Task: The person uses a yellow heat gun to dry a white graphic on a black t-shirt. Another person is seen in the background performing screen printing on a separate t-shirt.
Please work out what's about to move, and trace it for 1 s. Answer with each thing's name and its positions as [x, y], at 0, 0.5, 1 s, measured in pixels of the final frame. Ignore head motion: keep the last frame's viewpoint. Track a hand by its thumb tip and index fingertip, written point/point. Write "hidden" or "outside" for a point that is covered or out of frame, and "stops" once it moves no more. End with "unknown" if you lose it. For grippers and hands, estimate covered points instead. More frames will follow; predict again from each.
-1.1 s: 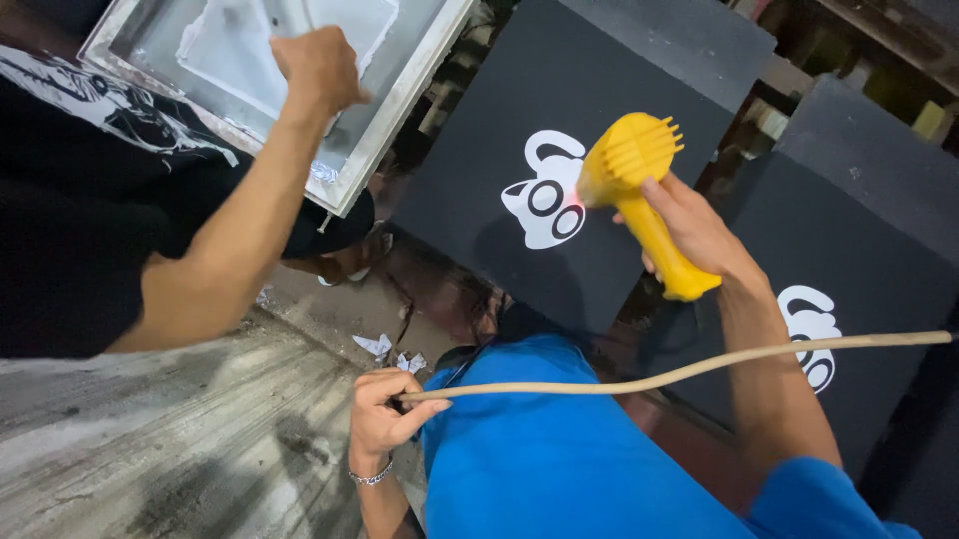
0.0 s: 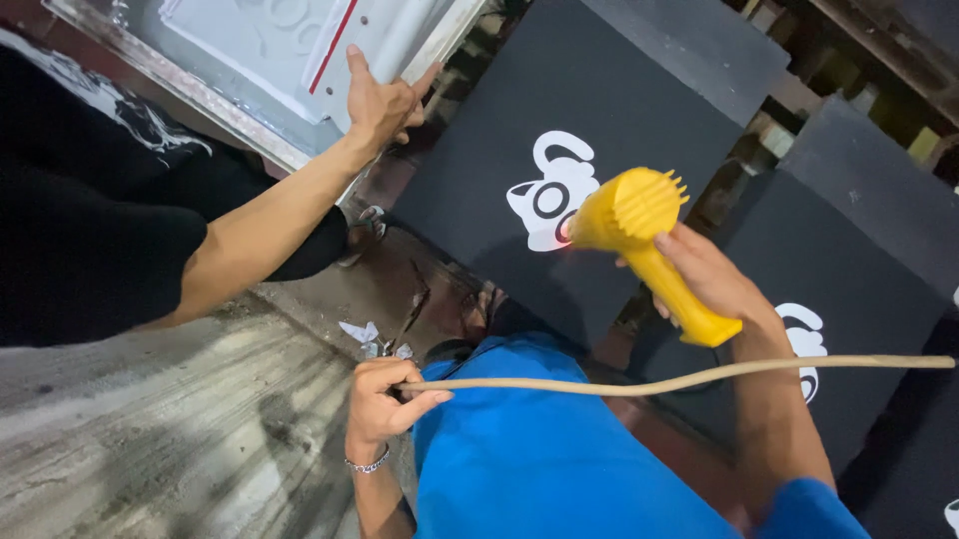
yellow heat gun: [641, 240] [622, 151] [664, 158]
right hand: [658, 239]/[626, 233] [633, 141]/[607, 139] [678, 139]/[642, 151]

